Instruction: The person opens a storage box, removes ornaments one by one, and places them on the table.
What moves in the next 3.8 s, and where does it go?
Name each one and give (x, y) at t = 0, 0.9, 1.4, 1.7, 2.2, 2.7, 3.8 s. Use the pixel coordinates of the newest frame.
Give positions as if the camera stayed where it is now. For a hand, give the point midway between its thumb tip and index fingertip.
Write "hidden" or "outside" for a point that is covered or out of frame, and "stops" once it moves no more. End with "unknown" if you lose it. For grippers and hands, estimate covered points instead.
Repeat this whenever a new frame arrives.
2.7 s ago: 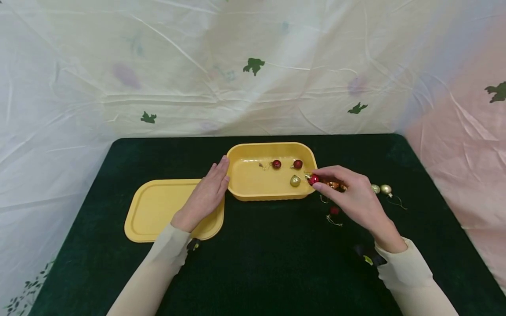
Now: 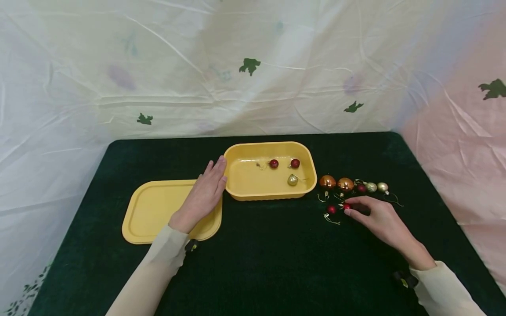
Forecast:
right hand: (347, 207) (350, 205) (337, 189) (313, 183) (287, 170) (275, 162) (271, 160)

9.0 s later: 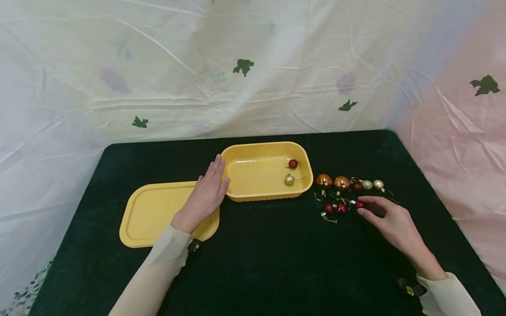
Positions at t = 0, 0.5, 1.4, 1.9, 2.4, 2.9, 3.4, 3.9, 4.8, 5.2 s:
right hand: (360, 203) (357, 205) (356, 206) (358, 196) (329, 183) (291, 175) (277, 171) (271, 172) (278, 175) (278, 177)

